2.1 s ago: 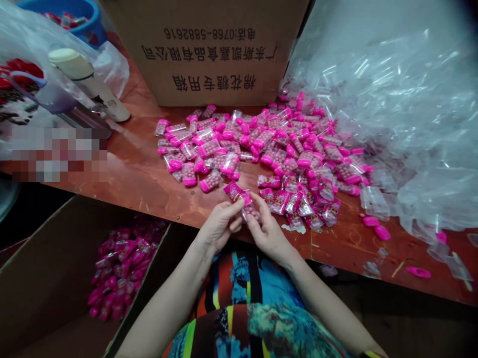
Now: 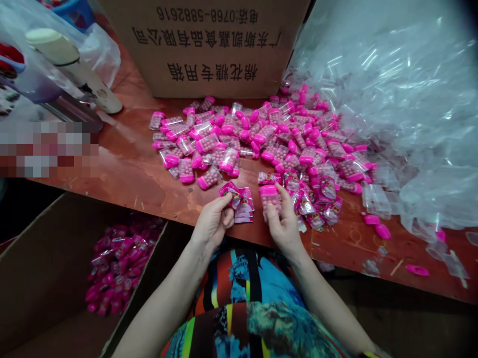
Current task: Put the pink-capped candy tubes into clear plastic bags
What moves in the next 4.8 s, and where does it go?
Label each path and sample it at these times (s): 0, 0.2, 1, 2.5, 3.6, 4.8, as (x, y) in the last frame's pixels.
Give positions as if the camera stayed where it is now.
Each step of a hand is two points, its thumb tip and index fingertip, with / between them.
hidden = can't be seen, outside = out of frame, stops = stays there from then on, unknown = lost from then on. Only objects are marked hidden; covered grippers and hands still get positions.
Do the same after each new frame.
pink-capped candy tube: hidden (266, 200) (261, 200) (292, 211) (288, 205) (275, 204)
pink printed plastic sleeve: (232, 195) (234, 195) (244, 200) (268, 214) (269, 206) (268, 183)
left hand: (236, 194)/(232, 205) (239, 195)/(235, 204) (247, 201)/(247, 216) (270, 215)/(259, 223) (270, 208)/(261, 220) (275, 191)/(268, 208)

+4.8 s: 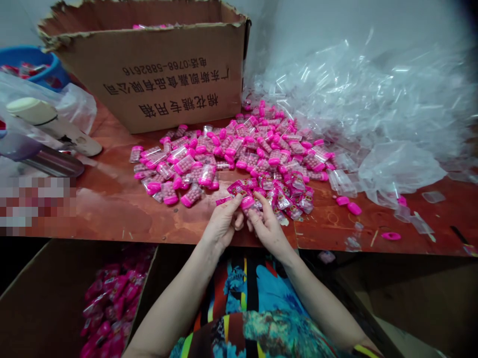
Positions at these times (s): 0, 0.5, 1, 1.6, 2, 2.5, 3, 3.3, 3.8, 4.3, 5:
pink printed plastic sleeve: (239, 189) (236, 190) (247, 197) hidden hidden hidden hidden hidden hidden hidden hidden
pink printed plastic sleeve: hidden hidden (225, 210) (227, 213) (228, 213) (226, 211) (231, 204) (223, 201) (205, 200) (201, 204) (198, 203)
left hand: (245, 194)/(244, 210) (246, 198)/(247, 217) (259, 209)/(259, 226) (234, 219)/(236, 211) (231, 220)/(235, 205) (230, 222)/(235, 213) (233, 209)/(230, 202) (228, 202)/(223, 216) (201, 197)/(201, 208) (197, 201)/(197, 211) (195, 203)/(192, 212)
right hand: (250, 211)/(252, 193) (251, 216)/(251, 198) (255, 210)/(252, 197) (242, 217)/(239, 199) (241, 216)/(236, 206) (236, 218)/(237, 203) (240, 203)/(238, 193) (228, 206)/(227, 192) (205, 172)/(209, 166) (214, 181)/(205, 166) (223, 195)/(215, 189)

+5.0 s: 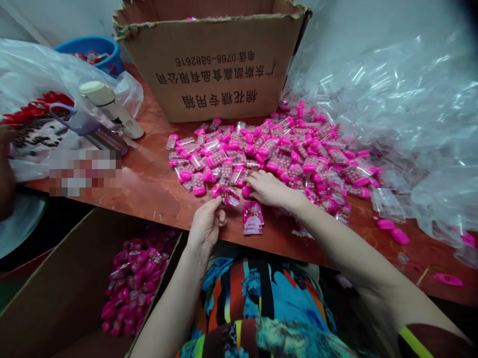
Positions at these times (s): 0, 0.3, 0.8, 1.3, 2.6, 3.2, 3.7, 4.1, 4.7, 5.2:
pink-capped candy tube: hidden (262, 185) (270, 201) (274, 205) (286, 210) (278, 218) (274, 217) (274, 219) (270, 219) (270, 219)
pink printed plastic sleeve: (229, 197) (235, 196) (253, 199) (256, 206) (264, 211) (257, 205) (262, 206) (258, 205) stops
left hand: (227, 196)/(222, 204) (230, 196)/(224, 204) (248, 197)/(249, 210) (252, 199)/(249, 213) (261, 205)/(259, 218) (255, 201)/(253, 214) (262, 205)/(263, 217) (270, 211)/(266, 220) (266, 210)/(262, 231) (270, 211)/(265, 227)
right hand: (250, 193)/(243, 186) (256, 189)/(253, 184) (256, 211)/(264, 185) (258, 214)/(269, 188) (274, 210)/(280, 194) (275, 215)/(277, 200) (271, 219)/(270, 205) (267, 226)/(270, 207) (265, 231)/(271, 202) (265, 229)/(270, 201)

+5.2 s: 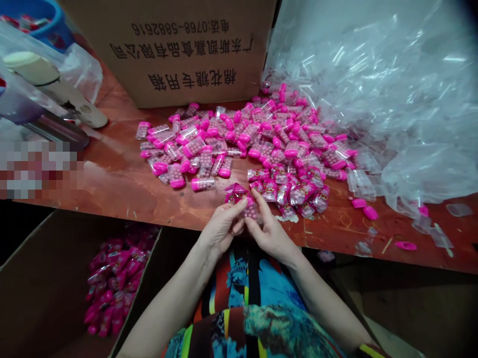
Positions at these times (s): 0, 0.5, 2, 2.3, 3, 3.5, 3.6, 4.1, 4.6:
pink-capped candy tube: (250, 208) (252, 205) (253, 209) (249, 215) (251, 215) (250, 211) (249, 211) (248, 203) (263, 193)
pink printed plastic sleeve: (238, 193) (244, 191) (240, 195) (236, 198) (237, 199) (243, 200) (243, 201) (246, 201) (262, 191)
left hand: (249, 200)/(245, 217) (253, 204)/(251, 221) (249, 202)/(247, 214) (247, 201)/(246, 210) (248, 206)/(247, 212) (252, 214)/(250, 224) (254, 215)/(249, 224) (252, 210)/(252, 234) (237, 213)/(241, 202)
right hand: (245, 219)/(250, 190) (252, 212)/(249, 190) (247, 221)/(252, 193) (242, 226)/(248, 196) (244, 226)/(250, 195) (246, 224)/(248, 197) (246, 223)/(249, 195) (252, 218)/(249, 195) (263, 204)/(266, 183)

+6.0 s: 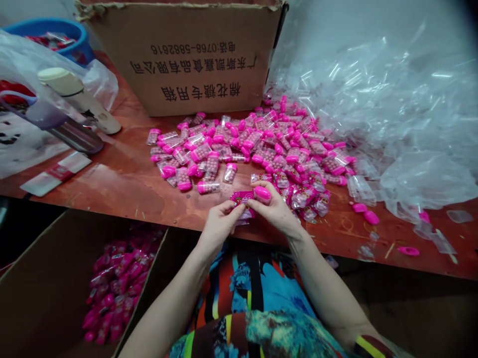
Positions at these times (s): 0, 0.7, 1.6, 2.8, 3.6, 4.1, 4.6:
pink-capped candy tube: (262, 197) (262, 204) (253, 211) (253, 213) (255, 212) (252, 210) (250, 213)
pink printed plastic sleeve: (243, 197) (242, 205) (236, 203) (237, 200) (243, 193) (239, 193) (239, 198)
left hand: (247, 204)/(245, 208) (243, 201)/(238, 215) (232, 197)/(230, 212) (250, 204)/(248, 219) (249, 204)/(252, 215) (250, 201)/(251, 214) (250, 203)/(249, 219)
right hand: (247, 200)/(252, 187) (248, 204)/(248, 195) (246, 213)/(248, 200) (246, 220)/(248, 196) (252, 217)/(252, 198) stops

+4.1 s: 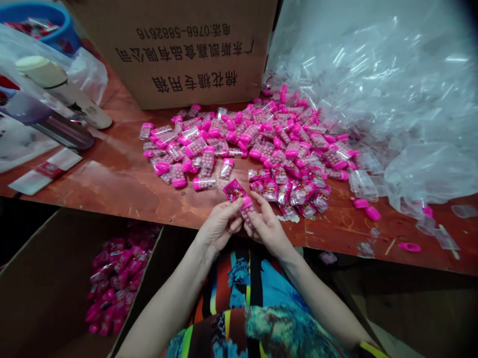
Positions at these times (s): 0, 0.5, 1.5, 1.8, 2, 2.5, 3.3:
pink printed plastic sleeve: (234, 191) (234, 196) (236, 199) (242, 201) (252, 199) hidden hidden
pink-capped candy tube: (227, 169) (227, 169) (227, 169) (227, 169) (227, 169) (224, 170) (258, 194)
left hand: (246, 199)/(246, 212) (246, 201)/(244, 217) (244, 208)/(248, 226) (251, 212)/(249, 227) (236, 203)/(243, 211) (232, 213)/(236, 200) (239, 206)/(236, 194)
right hand: (249, 213)/(248, 195) (247, 213)/(247, 194) (250, 214)/(243, 199) (249, 216)/(244, 203) (261, 212)/(259, 195) (227, 165)/(233, 164) (245, 198)/(251, 187)

